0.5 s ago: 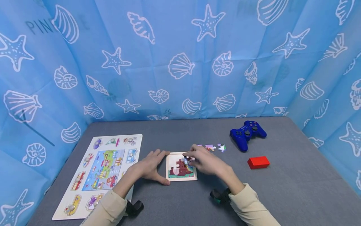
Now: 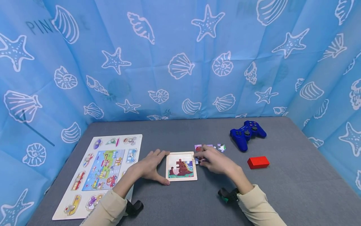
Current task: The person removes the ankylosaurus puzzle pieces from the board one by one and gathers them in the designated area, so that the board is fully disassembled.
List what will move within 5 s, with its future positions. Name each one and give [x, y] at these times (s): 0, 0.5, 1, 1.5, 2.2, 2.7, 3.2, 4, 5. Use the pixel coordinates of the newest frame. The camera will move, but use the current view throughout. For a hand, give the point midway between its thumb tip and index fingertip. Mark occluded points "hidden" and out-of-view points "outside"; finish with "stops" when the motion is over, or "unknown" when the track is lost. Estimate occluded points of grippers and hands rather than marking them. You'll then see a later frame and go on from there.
right hand: [200, 160] [202, 159] [202, 158] [199, 158] [186, 161] [181, 164] stops

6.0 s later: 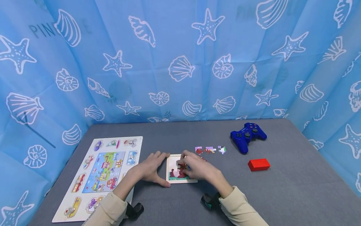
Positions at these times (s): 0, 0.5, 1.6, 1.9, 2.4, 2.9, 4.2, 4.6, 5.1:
dark red puzzle piece: [182, 167] [182, 166] [213, 160] [213, 161] [212, 160] [212, 160] hidden [212, 158] [212, 158]
right hand: [183, 169] [183, 166] [214, 161] [215, 161] [215, 161] [214, 160] [192, 165] [190, 167] [190, 168]

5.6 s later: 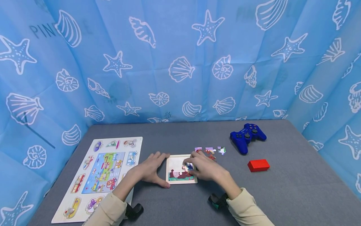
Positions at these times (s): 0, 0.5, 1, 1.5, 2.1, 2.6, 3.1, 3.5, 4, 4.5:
blue and brown puzzle piece: [188, 167] [189, 167] [189, 166] [189, 166] [201, 161] [216, 161] [222, 161] stops
right hand: [190, 169] [190, 168] [190, 169] [191, 168] [204, 162] [218, 162] [223, 162] stops

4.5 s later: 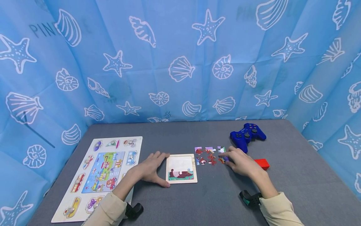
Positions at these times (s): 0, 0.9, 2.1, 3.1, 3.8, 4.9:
right hand: [225, 161] [209, 158] [176, 178] stops

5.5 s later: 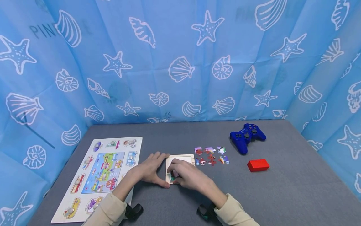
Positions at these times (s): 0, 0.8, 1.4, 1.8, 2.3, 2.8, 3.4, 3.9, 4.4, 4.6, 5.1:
green, maroon and pink corner puzzle piece: [172, 176] [172, 175] [175, 174] [191, 168] [203, 171] stops
right hand: [173, 178] [171, 177] [174, 174] [191, 171] [203, 173] [203, 174] [203, 174] [198, 173] [187, 176] [182, 179] [179, 181]

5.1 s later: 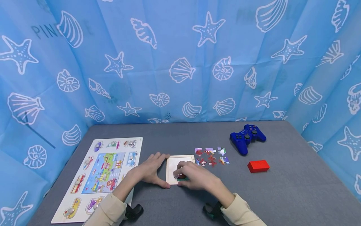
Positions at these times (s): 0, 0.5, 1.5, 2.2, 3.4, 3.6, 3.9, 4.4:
maroon puzzle piece with green edge: [182, 176] [182, 177] [182, 177] [181, 176] [215, 172] stops
right hand: [179, 182] [182, 182] [181, 180] [182, 178] [215, 175] stops

